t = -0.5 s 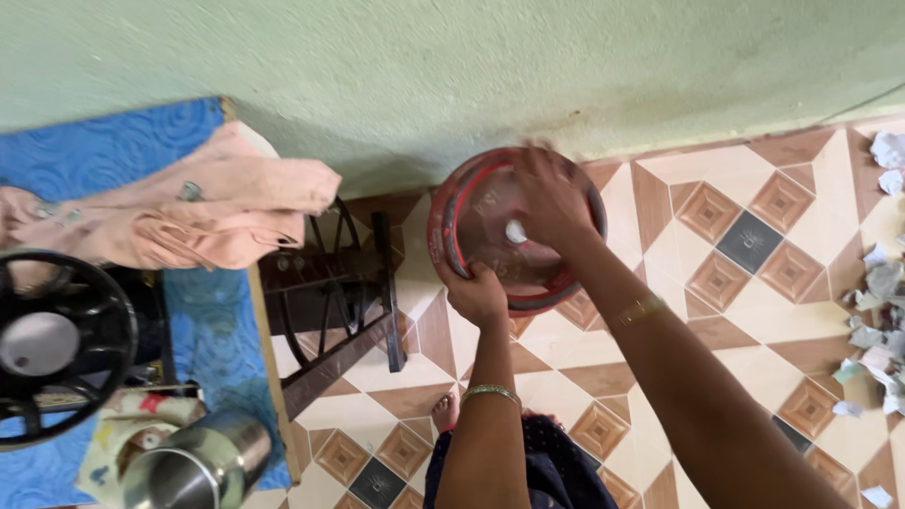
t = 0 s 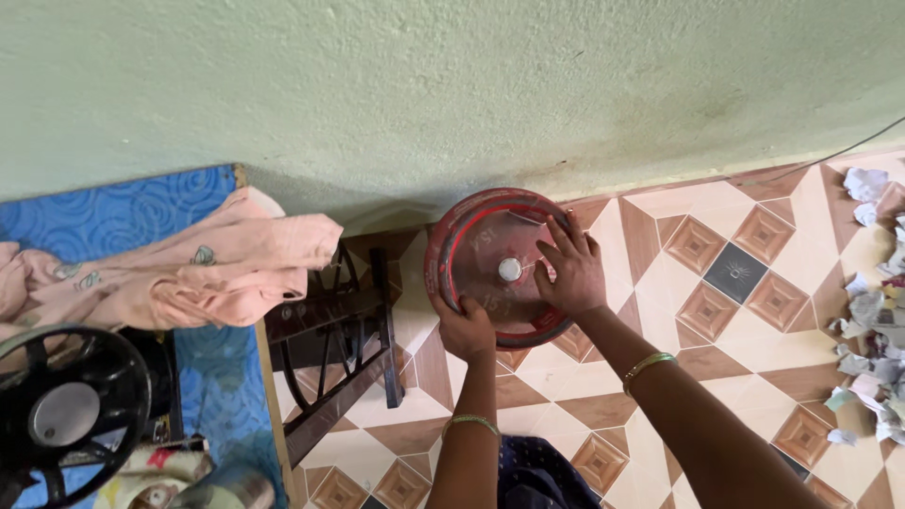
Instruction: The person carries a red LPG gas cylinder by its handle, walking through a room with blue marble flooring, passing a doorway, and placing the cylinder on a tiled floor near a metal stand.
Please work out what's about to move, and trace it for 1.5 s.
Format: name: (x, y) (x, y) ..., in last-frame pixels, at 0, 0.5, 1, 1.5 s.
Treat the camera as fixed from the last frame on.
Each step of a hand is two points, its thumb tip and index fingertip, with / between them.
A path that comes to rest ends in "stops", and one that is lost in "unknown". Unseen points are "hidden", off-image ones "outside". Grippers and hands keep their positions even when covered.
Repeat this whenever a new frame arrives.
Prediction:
left hand: (465, 298)/(428, 285) (471, 304)/(435, 292) (470, 294)/(429, 287) (458, 463)/(437, 447)

